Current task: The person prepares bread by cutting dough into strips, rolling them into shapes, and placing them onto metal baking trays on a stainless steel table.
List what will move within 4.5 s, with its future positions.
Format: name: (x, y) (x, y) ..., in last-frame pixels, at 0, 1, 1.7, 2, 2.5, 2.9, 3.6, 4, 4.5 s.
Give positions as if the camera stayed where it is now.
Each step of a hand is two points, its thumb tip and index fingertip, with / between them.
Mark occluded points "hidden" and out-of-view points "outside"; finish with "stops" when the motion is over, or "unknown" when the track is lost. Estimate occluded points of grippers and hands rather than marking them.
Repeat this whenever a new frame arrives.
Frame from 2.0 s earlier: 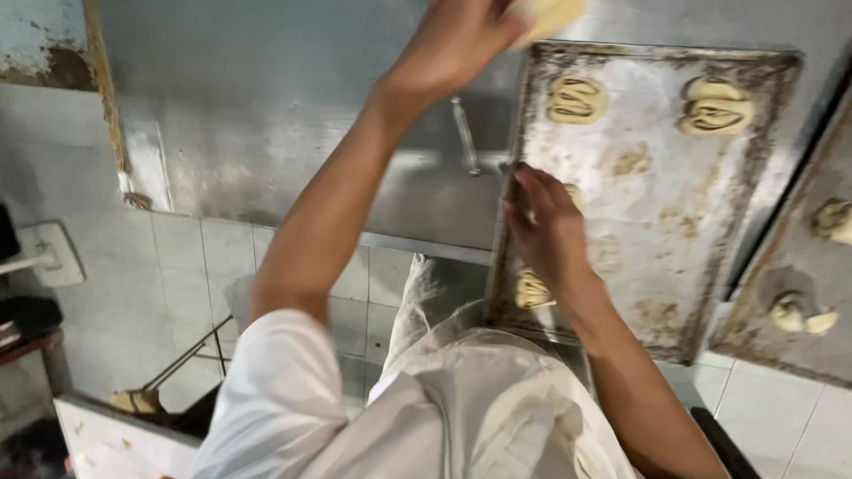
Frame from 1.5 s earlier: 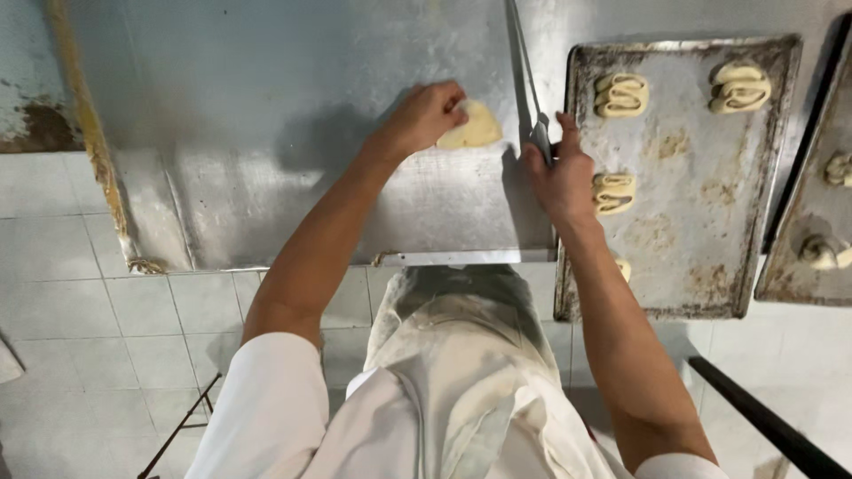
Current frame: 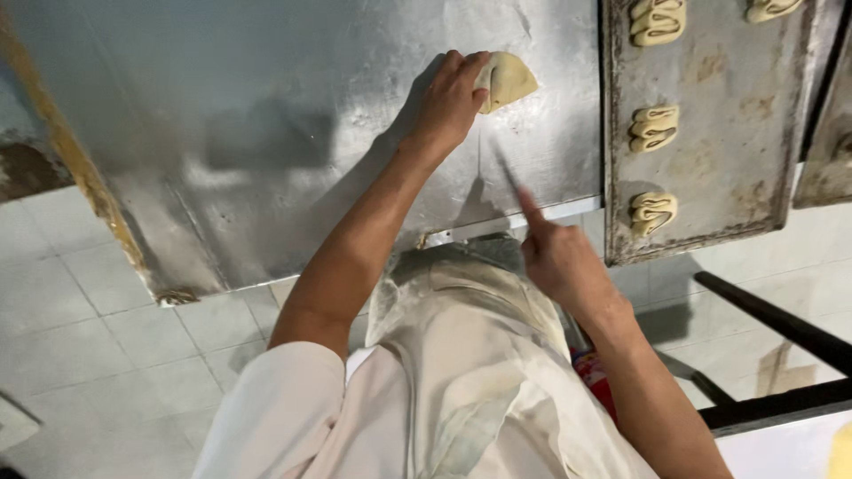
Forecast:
metal knife: (513, 180) (573, 61) outside outside outside outside stops
filled dough piece: (505, 81) (488, 70) (478, 42) (458, 11) (483, 27) (486, 22) outside (471, 0) outside
left hand: (486, 90)/(485, 49) (475, 81)/(448, 49) (456, 46)/(445, 22) outside outside outside outside outside outside/(442, 0)
right hand: (533, 223)/(524, 167) (597, 127)/(586, 68) (518, 46)/(533, 34) outside (557, 6)/outside (493, 80)/(513, 79) outside outside (478, 24)/outside

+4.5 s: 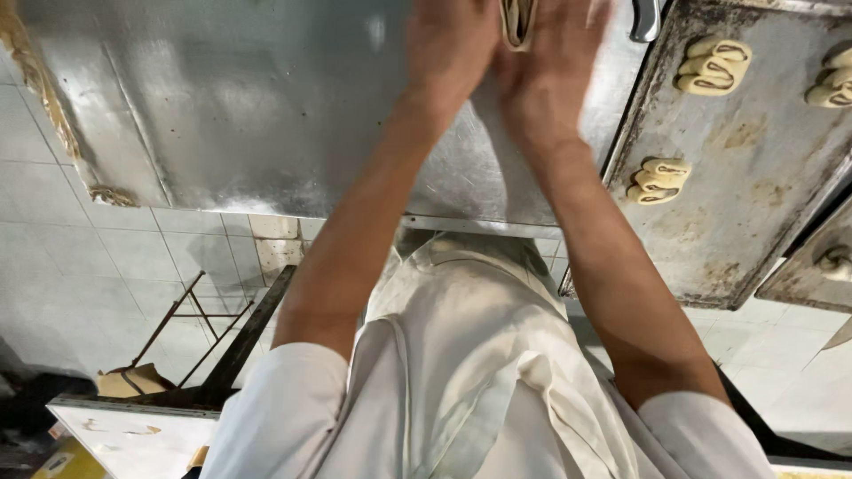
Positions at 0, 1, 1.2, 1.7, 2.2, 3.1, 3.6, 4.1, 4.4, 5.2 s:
metal knife: (644, 16) (644, 16) (644, 16) (644, 16) (644, 16) (644, 16) (644, 16) (644, 16) (644, 16) (708, 69)
filled dough piece: (516, 21) (720, 85) (813, 237) (736, 347) (727, 356) (817, 286) stops
filled dough piece: hidden hidden hidden hidden hidden hidden outside outside (815, 120) (576, 104)
left hand: outside (435, 211)/(428, 188) (440, 243)/(437, 220) (630, 310)/(632, 277) (672, 278)/(675, 267) (681, 233)/(689, 209) outside outside (623, 104)/(600, 91) (519, 90)/(496, 84)
right hand: (511, 42)/outside (681, 60)/(665, 17) (741, 219)/(793, 153) (678, 310)/(713, 267) (669, 316)/(692, 297) (719, 257)/(750, 230) (768, 261)/(781, 244) (847, 244)/outside (763, 123)/(794, 88) (690, 122)/(692, 98)

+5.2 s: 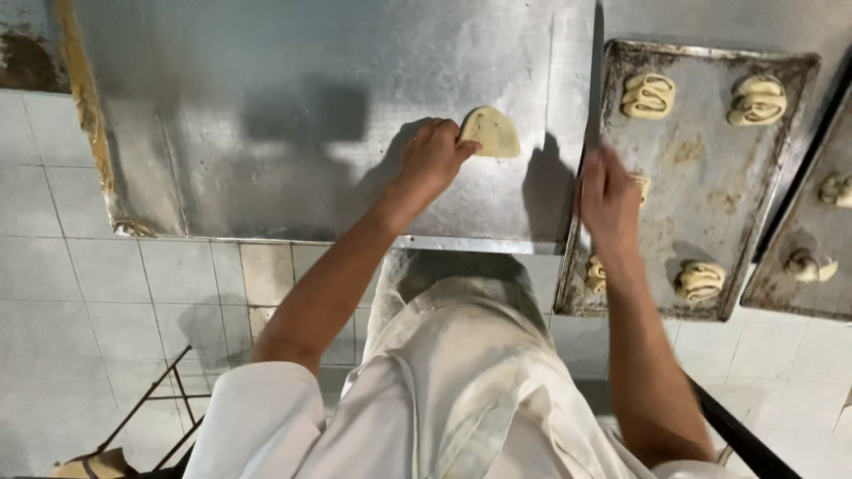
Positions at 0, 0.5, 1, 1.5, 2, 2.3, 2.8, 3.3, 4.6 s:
metal knife: (595, 120) (543, 202) (511, 187) (505, 229) (532, 159) (548, 204) (590, 28) (560, 93) (560, 93)
filled dough piece: (489, 133) (496, 122) (510, 125) (515, 132) (515, 115) (515, 111) (510, 121) (498, 93) (507, 58)
left hand: (473, 143)/(455, 140) (475, 132)/(457, 117) (502, 109)/(505, 97) (508, 108)/(506, 97) (509, 111)/(502, 88) (508, 98)/(504, 75) (497, 133)/(479, 130) (472, 76)/(466, 49) (494, 37)/(475, 41)
right hand: (595, 159)/(598, 144) (539, 229)/(555, 193) (510, 231)/(523, 184) (515, 276)/(516, 226) (542, 213)/(542, 163) (562, 248)/(555, 194) (589, 78)/(596, 46) (537, 76)/(548, 66) (505, 4)/outside

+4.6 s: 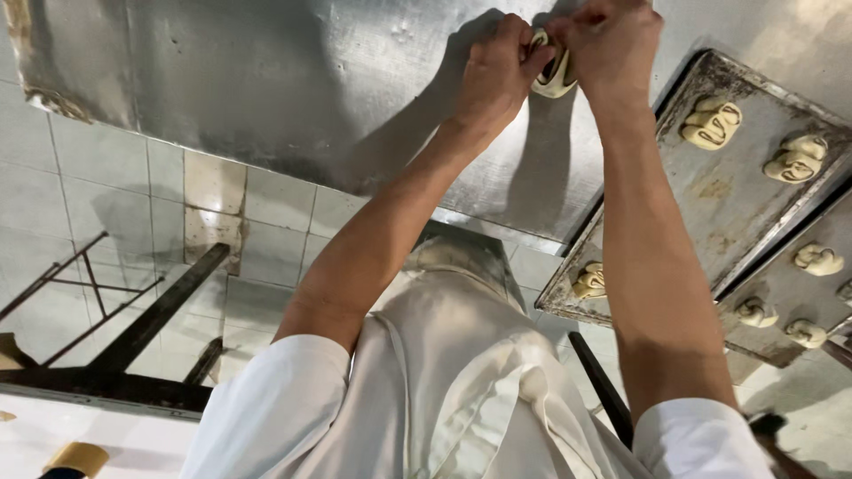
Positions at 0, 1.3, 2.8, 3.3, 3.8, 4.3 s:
filled dough piece: (551, 67) (686, 177) (745, 327) (767, 334) (764, 358) (764, 358)
left hand: (552, 46)/(529, 41) (504, 201)/(507, 187) (688, 275)/(690, 265) (663, 300)/(684, 290) (740, 39)/(758, 4) unknown
right hand: (578, 15)/(589, 7) (635, 147)/(630, 113) (693, 310)/(717, 282) (666, 310)/(703, 281) (693, 388)/(721, 374) (635, 412)/(641, 402)

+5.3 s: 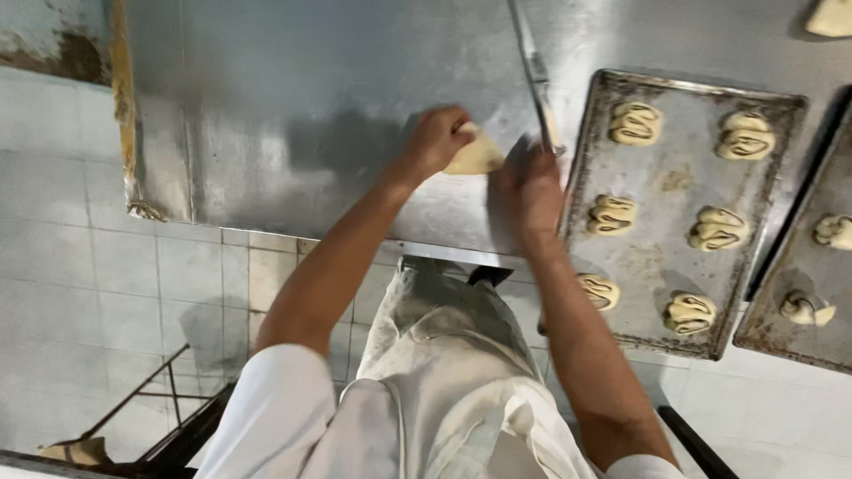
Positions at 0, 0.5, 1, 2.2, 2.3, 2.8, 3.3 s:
metal knife: (535, 69) (585, 106) (496, 213) (509, 182) (511, 177) (564, 129) (566, 72)
filled dough piece: (474, 153) (507, 150) (499, 150) (495, 137) (497, 137) (480, 136) (491, 136)
left hand: (478, 137)/(466, 125) (486, 165)/(473, 160) (476, 173)/(492, 134) (490, 160)/(487, 115) (490, 159)/(489, 113) (468, 144)/(452, 114) (459, 138)/(447, 131)
right hand: (499, 169)/(524, 160) (582, 123)/(602, 102) (491, 269)/(510, 219) (523, 235)/(520, 189) (522, 229)/(519, 181) (574, 187)/(574, 141) (519, 168)/(535, 156)

